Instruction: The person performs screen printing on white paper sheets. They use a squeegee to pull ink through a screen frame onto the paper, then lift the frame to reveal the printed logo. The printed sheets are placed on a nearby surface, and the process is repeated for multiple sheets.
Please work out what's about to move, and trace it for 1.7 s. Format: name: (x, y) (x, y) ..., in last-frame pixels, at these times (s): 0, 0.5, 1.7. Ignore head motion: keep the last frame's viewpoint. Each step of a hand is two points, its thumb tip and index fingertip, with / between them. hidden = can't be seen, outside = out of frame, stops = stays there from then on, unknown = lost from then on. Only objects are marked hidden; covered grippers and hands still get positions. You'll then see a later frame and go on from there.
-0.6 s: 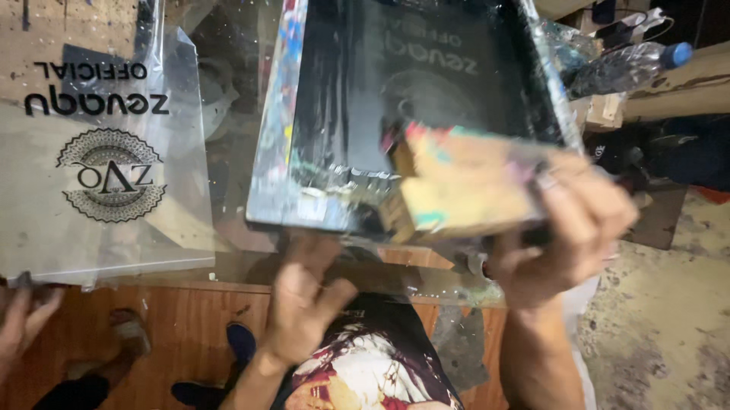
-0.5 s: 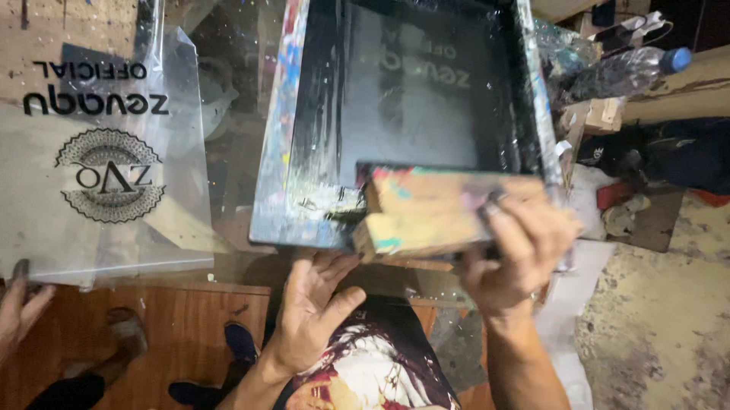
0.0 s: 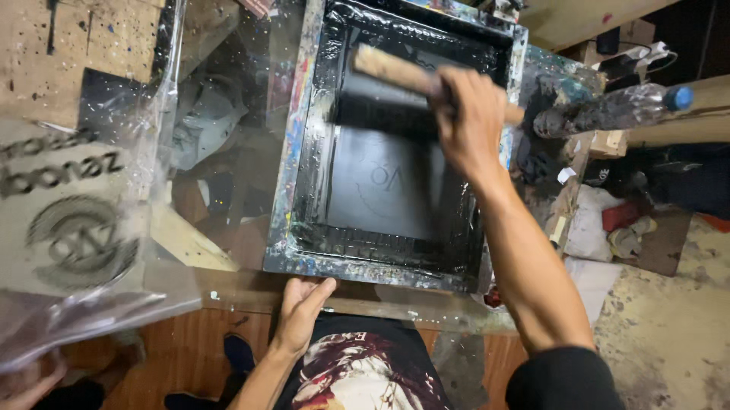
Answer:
wooden squeegee: (428, 93) (408, 151) (417, 61)
left hand: (332, 288)/(307, 302) (335, 285)/(308, 308) (332, 274)/(332, 293)
right hand: (441, 111)/(439, 85) (414, 153)/(410, 152) (412, 89)/(419, 46)

